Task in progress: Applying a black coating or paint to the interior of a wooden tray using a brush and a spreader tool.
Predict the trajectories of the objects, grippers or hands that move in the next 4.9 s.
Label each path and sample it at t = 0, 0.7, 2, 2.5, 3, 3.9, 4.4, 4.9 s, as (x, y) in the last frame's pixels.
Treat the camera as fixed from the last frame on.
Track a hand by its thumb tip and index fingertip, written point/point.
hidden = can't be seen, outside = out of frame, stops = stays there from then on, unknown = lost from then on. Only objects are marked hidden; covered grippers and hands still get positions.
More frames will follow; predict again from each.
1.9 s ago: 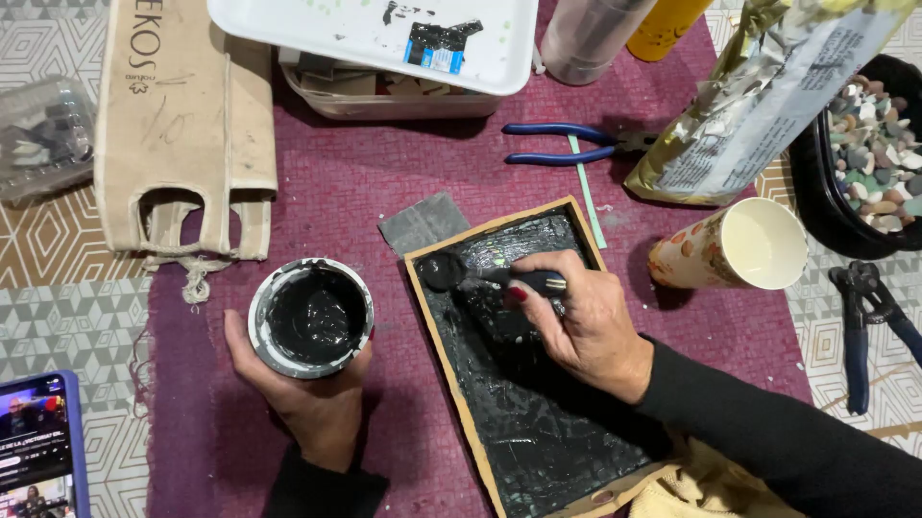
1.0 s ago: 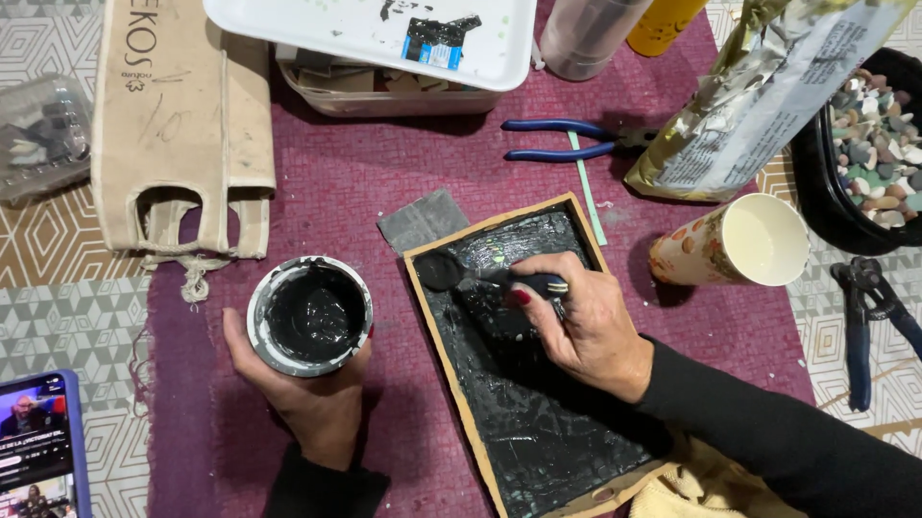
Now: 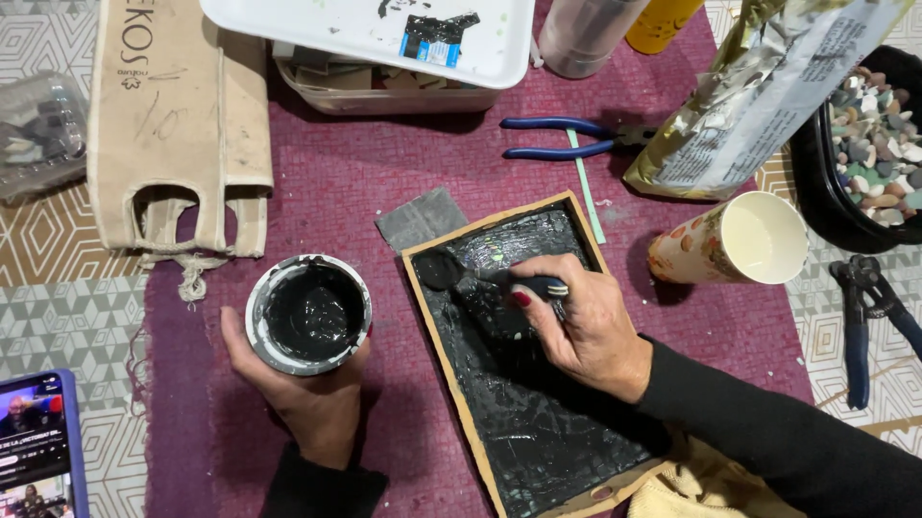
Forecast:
blue and white tub of black paste: (308, 315) (309, 316) (309, 313) (311, 312) (312, 315) (354, 348) (365, 364) (368, 367)
spoon with dark handle: (493, 279) (489, 281) (516, 275) (526, 270) (519, 269) (401, 376) (410, 384) (447, 346)
left hand: (359, 331)/(229, 318) (360, 333)/(230, 320) (363, 332)/(232, 317) (361, 330)/(233, 314) (363, 336)/(232, 320) (391, 366)/(324, 340) (394, 372)/(267, 405) (361, 402)/(257, 439)
right hand: (524, 292)/(519, 269) (523, 295)/(516, 270) (555, 278)/(548, 261) (570, 269)/(561, 251) (563, 263)/(555, 248) (476, 415)/(434, 400) (495, 433)/(446, 410) (500, 338)/(479, 325)

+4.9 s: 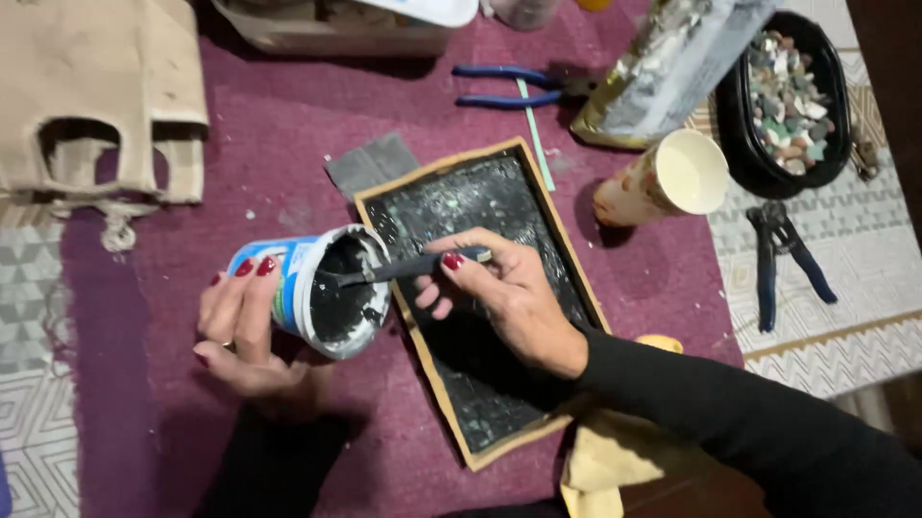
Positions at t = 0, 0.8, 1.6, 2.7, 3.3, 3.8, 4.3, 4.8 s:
blue and white tub of black paste: (317, 291) (257, 250) (269, 249) (310, 274) (369, 318) (359, 327) (325, 321) (312, 268)
spoon with dark handle: (398, 269) (516, 301) (506, 308) (511, 286) (392, 363) (373, 343) (410, 307) (490, 280)
left hand: (311, 328)/(199, 358) (305, 252)/(119, 289) (315, 253)/(132, 285) (331, 263)/(161, 297) (384, 328)/(267, 309) (336, 333)/(335, 278) (310, 352)/(203, 362) (354, 263)/(203, 316)
right hand: (450, 258)/(429, 250) (579, 318)/(565, 296) (549, 348)/(547, 320) (564, 354)/(556, 320) (476, 415)/(426, 396) (457, 363)/(430, 365) (477, 305)/(449, 293) (569, 306)/(538, 285)

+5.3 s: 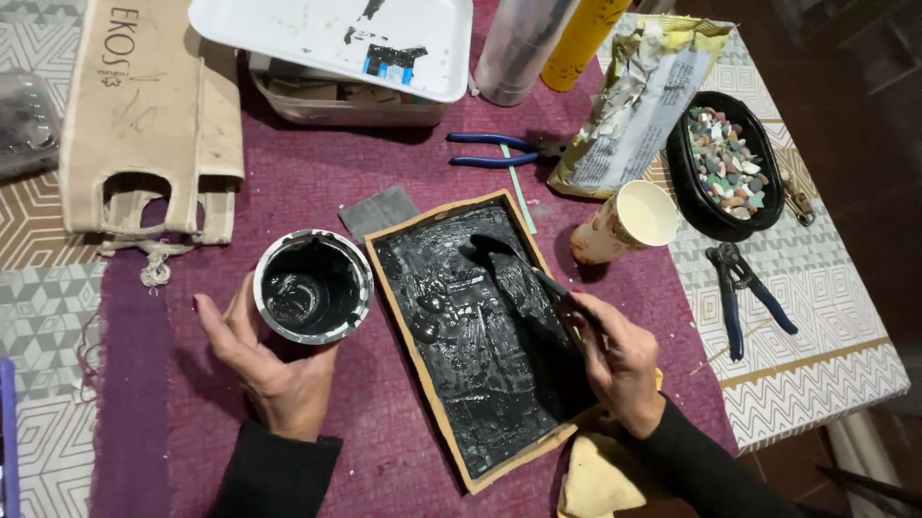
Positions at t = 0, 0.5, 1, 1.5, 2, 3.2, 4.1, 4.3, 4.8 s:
blue and white tub of black paste: (313, 289) (302, 290) (305, 288) (312, 292) (319, 299) (361, 332) (373, 350) (373, 351) (369, 340)
spoon with dark handle: (542, 278) (545, 275) (544, 276) (539, 279) (532, 288) (407, 356) (389, 347) (401, 336) (427, 345)
left hand: (339, 311)/(202, 307) (332, 310)/(194, 307) (337, 310)/(201, 302) (337, 312)/(207, 301) (343, 309)/(211, 303) (386, 348)/(265, 320) (371, 348)/(329, 350) (379, 348)/(312, 352) (378, 356)/(290, 360)
right hand: (576, 323)/(575, 293) (580, 321)/(580, 294) (577, 324)/(574, 294) (575, 329)/(568, 300) (571, 327)/(558, 304) (462, 406)/(438, 381) (450, 381)/(415, 361) (463, 355)/(418, 339) (480, 361)/(448, 338)

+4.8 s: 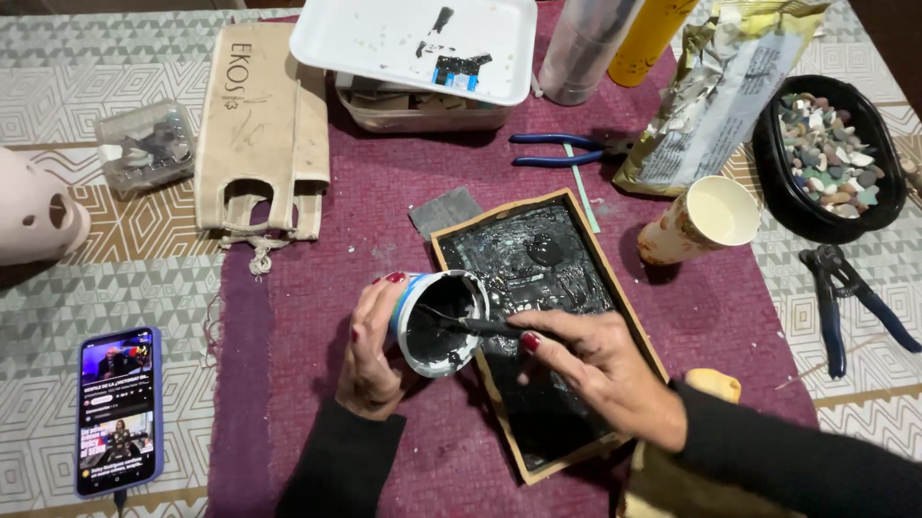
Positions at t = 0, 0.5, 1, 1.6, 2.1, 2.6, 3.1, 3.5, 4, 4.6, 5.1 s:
blue and white tub of black paste: (435, 321) (443, 311) (363, 266) (359, 276) (360, 277) (371, 284) (365, 300) (382, 279) (356, 255) (373, 266) (373, 266)
spoon with dark handle: (487, 328) (498, 356) (565, 280) (553, 302) (554, 290) (561, 288) (578, 261) (440, 282) (400, 264) stops
left hand: (443, 338)/(367, 331) (436, 335)/(420, 361) (383, 276)/(277, 302) (382, 284)/(274, 308) (383, 290)/(273, 308) (386, 285)/(280, 305) (386, 290)/(279, 312) (408, 295)/(292, 281) (397, 291)/(275, 244) (401, 48)/(408, 36) (419, 55)/(409, 40)
right hand: (538, 346)/(507, 323) (546, 362)/(511, 357) (622, 320)/(611, 287) (604, 355)/(582, 317) (599, 336)/(581, 306) (605, 333)/(590, 302) (630, 314)/(629, 273) (497, 315)/(471, 275) (519, 56)/(519, 59) (505, 75)/(501, 49) (471, 57)/(488, 43)

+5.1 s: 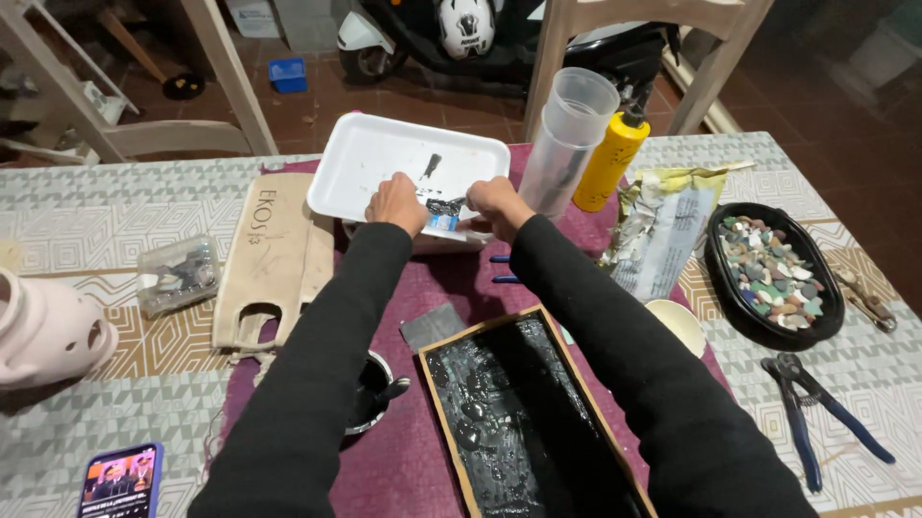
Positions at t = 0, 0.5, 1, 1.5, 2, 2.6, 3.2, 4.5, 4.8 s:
small blue plastic spreader card: (442, 214) (447, 215) (449, 186) (512, 201) (566, 382) (561, 373) (533, 389) (522, 384) (533, 381)
left hand: (415, 207)/(407, 195) (416, 211)/(409, 201) (429, 183)/(417, 182) (484, 208)/(450, 200) outside (438, 474)/(436, 485) (454, 463)/(446, 474) (450, 461)/(443, 473) (449, 458)/(444, 465)
right hand: (460, 207)/(475, 193) (478, 209)/(491, 205) (474, 210)/(472, 195) (530, 216)/(535, 228) (590, 389)/(581, 378) (564, 386)/(563, 376) (541, 408)/(533, 392) (528, 407)/(521, 390) (534, 401)/(531, 386)

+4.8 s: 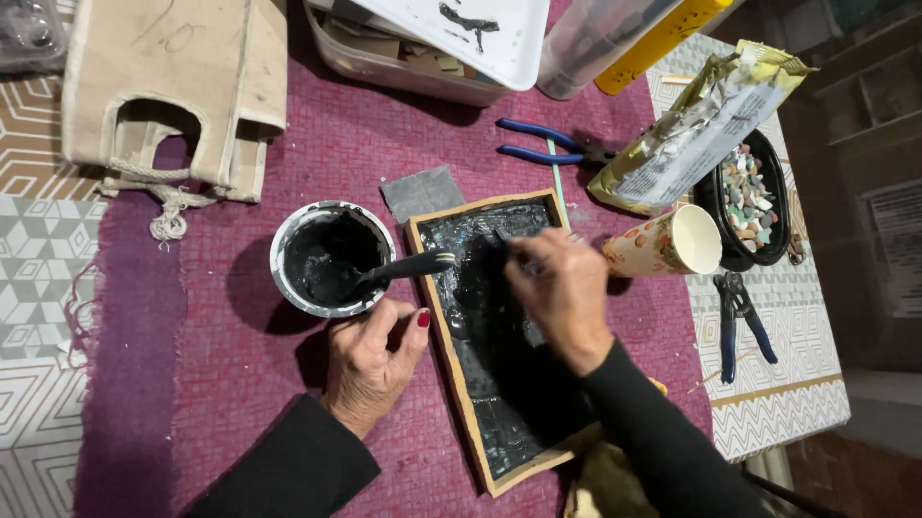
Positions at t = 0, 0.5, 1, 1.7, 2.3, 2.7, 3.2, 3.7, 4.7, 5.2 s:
small blue plastic spreader card: (507, 245) (474, 250) (503, 237) (488, 232) (497, 276) (462, 240) (471, 237) (477, 240) (446, 236) (457, 265)
left hand: (425, 313)/(414, 320) (419, 310)/(411, 319) (420, 311)/(411, 318) (418, 310)/(410, 317) (422, 306)/(416, 313) (412, 315)/(414, 299) stops
right hand: (511, 265)/(512, 249) (482, 278)/(480, 266) (517, 256)/(511, 247) (514, 243)/(506, 241) (515, 286)/(509, 286) (482, 263)/(469, 245) (489, 257)/(480, 244) (495, 258)/(486, 246) (463, 261)/(451, 244) (477, 288)/(464, 274)

